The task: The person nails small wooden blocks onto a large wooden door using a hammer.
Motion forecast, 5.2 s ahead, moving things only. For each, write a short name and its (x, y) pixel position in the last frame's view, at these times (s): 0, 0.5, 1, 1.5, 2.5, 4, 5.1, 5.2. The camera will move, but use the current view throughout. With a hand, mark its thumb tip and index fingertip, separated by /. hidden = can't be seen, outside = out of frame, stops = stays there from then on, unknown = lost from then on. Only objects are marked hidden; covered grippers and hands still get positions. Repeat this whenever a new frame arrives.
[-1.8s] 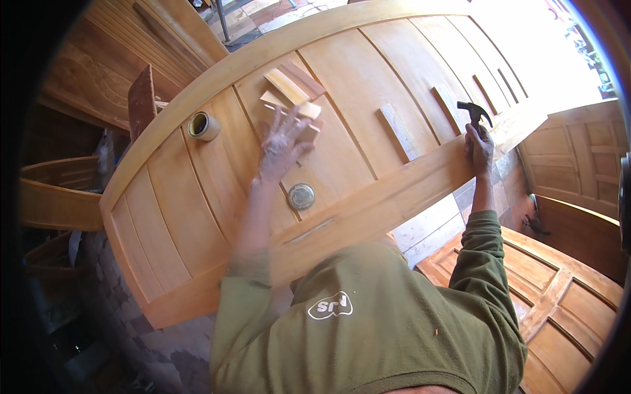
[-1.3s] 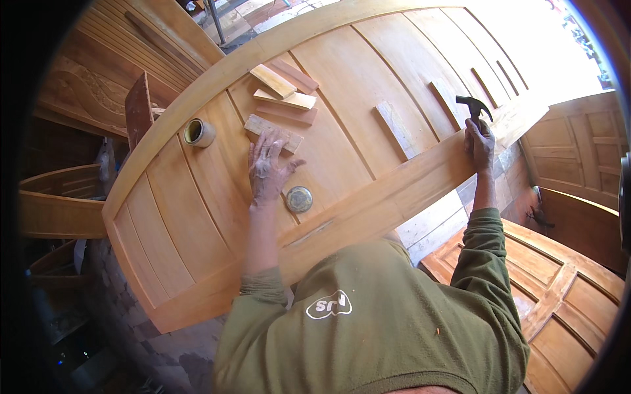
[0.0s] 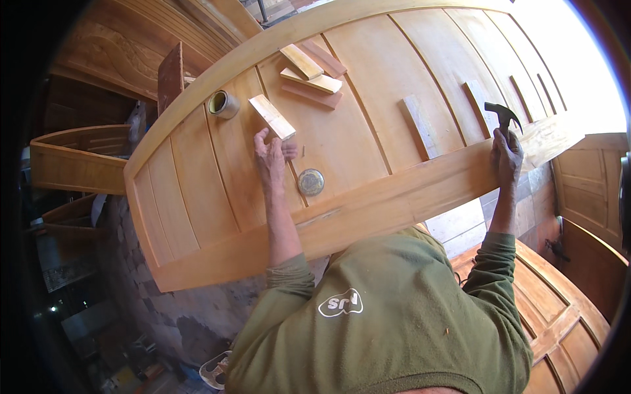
claw hammer: (504, 122) (505, 123) (502, 122) (488, 121) (487, 127) stops
pale greyish wooden block: (272, 117) (272, 120) (283, 120) (344, 153) (345, 156) (341, 157) stops
left hand: (276, 136)/(270, 128) (275, 119)/(262, 124) (294, 120)/(279, 123) (348, 162)/(325, 153) (333, 134)/(327, 119) (329, 140)/(325, 124) (332, 136)/(325, 121) (314, 131)/(301, 117)
right hand: (497, 130)/(498, 140) (499, 132)/(499, 138) (497, 130)/(497, 137) (482, 129)/(494, 134) (353, 166)/(352, 144) (354, 177)/(352, 163) (357, 177)/(361, 162) (359, 176)/(362, 162)

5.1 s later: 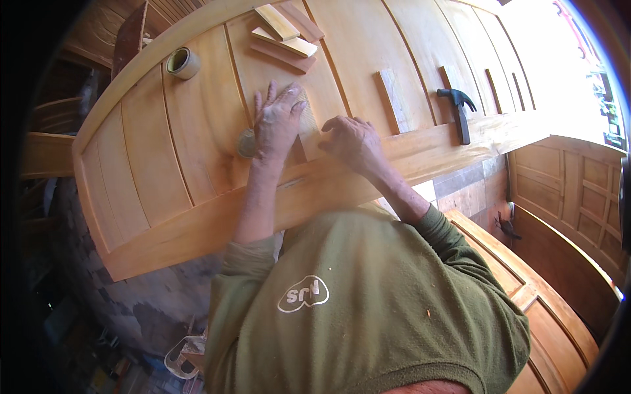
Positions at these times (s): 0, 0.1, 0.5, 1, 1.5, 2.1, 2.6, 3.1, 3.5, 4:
round metal lid: (247, 144) (247, 144) (255, 143) (209, 139) stops
small nail: (262, 113) (262, 113) (262, 113) (262, 113) (258, 112) (308, 142) (318, 143) hidden hidden hidden
left hand: (299, 101)/(292, 85) (282, 94)/(269, 78) (264, 147)/(243, 127) (242, 122)/(233, 109) (248, 111)/(247, 109) (305, 149)/(305, 136) (311, 147)/(314, 136) (180, 62)/(176, 64) (182, 55)/(181, 53) (180, 57)/(178, 54)
right hand: (322, 146)/(327, 130) (324, 145)/(328, 131) (326, 143)/(331, 131) (330, 134)/(337, 125) (360, 119)/(358, 121) (317, 154)/(312, 146) (318, 146)/(316, 145) (367, 136)/(370, 125) (405, 139)/(411, 130) (413, 137)/(416, 129)

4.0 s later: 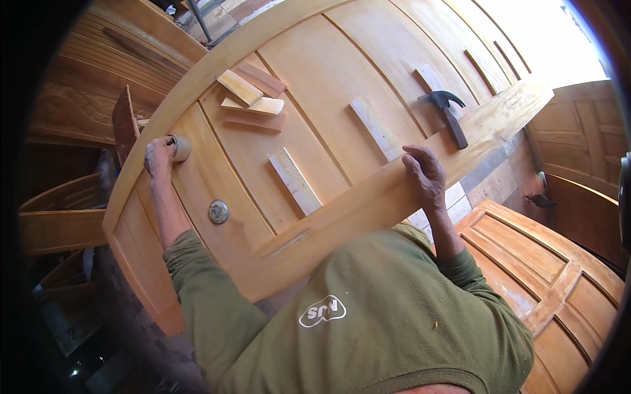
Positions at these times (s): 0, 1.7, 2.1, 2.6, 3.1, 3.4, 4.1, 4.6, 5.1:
claw hammer: (447, 112) (447, 112) (447, 112) (447, 112) (446, 111) (445, 104) (450, 126) (394, 158) (392, 158)
small nail: hidden hidden hidden (242, 154) (247, 166) (275, 146) (280, 140) (296, 179) (301, 180)
left hand: (172, 141)/(170, 137) (244, 159)/(245, 152) (242, 166)/(243, 160) (240, 155)/(237, 152) (246, 171)/(245, 163) (273, 146)/(272, 142) (280, 145)/(278, 141) (291, 182)/(289, 177) (298, 184)/(295, 179)
right hand: (404, 159)/(406, 149) (407, 158)/(406, 147) (406, 158)/(405, 148) (407, 158)/(407, 147) (458, 125)/(470, 115) (444, 121)/(459, 111) (438, 146)/(438, 134) (383, 178)/(386, 164) (381, 177)/(385, 164)

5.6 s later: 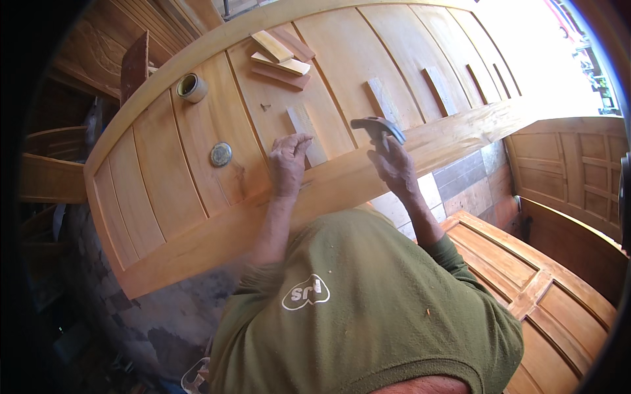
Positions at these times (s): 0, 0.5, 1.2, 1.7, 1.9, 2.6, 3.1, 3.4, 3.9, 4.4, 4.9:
claw hammer: (380, 136) (338, 137) (336, 139) (333, 142) (346, 130) (329, 141) (334, 136) (337, 141) (348, 146) (330, 142) (335, 149)
left hand: (308, 140)/(306, 136) (310, 143)/(307, 139) (310, 146)/(308, 141) (308, 146)/(306, 139) (297, 116)/(293, 110) (303, 110)/(300, 107) stops
right hand: (372, 154)/(376, 140) (340, 155)/(346, 138) (332, 159)/(340, 144) (334, 160)/(339, 146) (347, 149)/(356, 137) (337, 164)/(343, 149) (339, 156)/(347, 145) (346, 160)/(347, 144) (332, 159)/(341, 146) (337, 163)/(340, 149) (330, 163)/(342, 156)

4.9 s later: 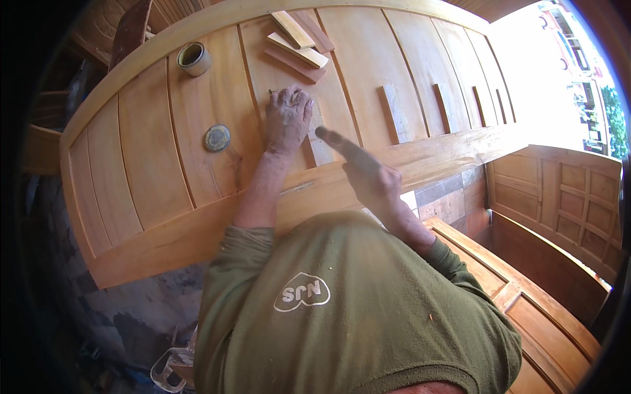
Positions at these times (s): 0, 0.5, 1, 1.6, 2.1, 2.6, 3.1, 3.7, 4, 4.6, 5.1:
claw hammer: (348, 151) (373, 150) (387, 145) (376, 148) (337, 142) (391, 133) (399, 135) (393, 131) stops
yellow wooden block: (293, 30) (293, 30) (293, 30) (293, 30) (293, 30) (293, 30) (293, 30) (293, 30) (293, 30) (293, 30) (256, 67)
round metal lid: (217, 138) (217, 138) (217, 138) (217, 138) (217, 138) (217, 138) (217, 138) (218, 139) (199, 124) stops
few small nails: (275, 93) (275, 93) (275, 93) (275, 93) (274, 92) (272, 92) (240, 94) (203, 99) stops
left hand: (312, 102)/(306, 99) (301, 100)/(290, 90) (311, 105)/(297, 76) (299, 110)/(292, 90) (302, 107)/(297, 97) (262, 92)/(262, 85) (269, 91)/(264, 90) (228, 137)/(223, 122) (247, 92)/(241, 77) (292, 26)/(271, 23) (252, 57)/(268, 43)
right hand: (339, 164)/(352, 158) (363, 165)/(373, 151) (380, 159)/(387, 146) (368, 160)/(376, 145) (340, 158)/(351, 153) (387, 148)/(386, 142) (398, 147)/(395, 146) (391, 146)/(391, 141) (391, 144)/(389, 141) (386, 142)/(387, 139) (385, 140)/(383, 137)

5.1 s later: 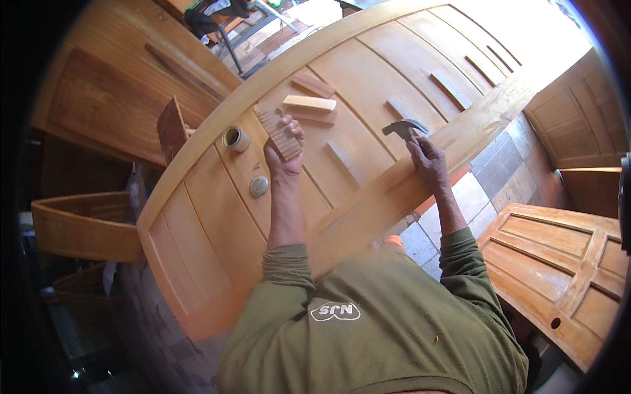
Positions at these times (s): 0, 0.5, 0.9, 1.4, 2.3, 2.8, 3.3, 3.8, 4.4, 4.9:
claw hammer: (407, 132) (401, 130) (401, 141) (406, 140) (404, 143) stops
yellow wooden block: (278, 131) (284, 196) (285, 206) (285, 206) (290, 209) stops
left hand: (274, 125)/(280, 110) (276, 192)/(262, 184) (254, 191)/(245, 184) (256, 186)/(255, 175) (286, 191)/(280, 176) (287, 193)/(279, 179) stops
right hand: (409, 144)/(408, 143) (406, 143)/(404, 142) (403, 149)/(408, 138) (411, 148)/(413, 136) (410, 145)/(416, 135) (311, 200)/(311, 192) (303, 214)/(301, 202) (303, 211)/(301, 202) (302, 215)/(300, 204) (312, 197)/(310, 189)

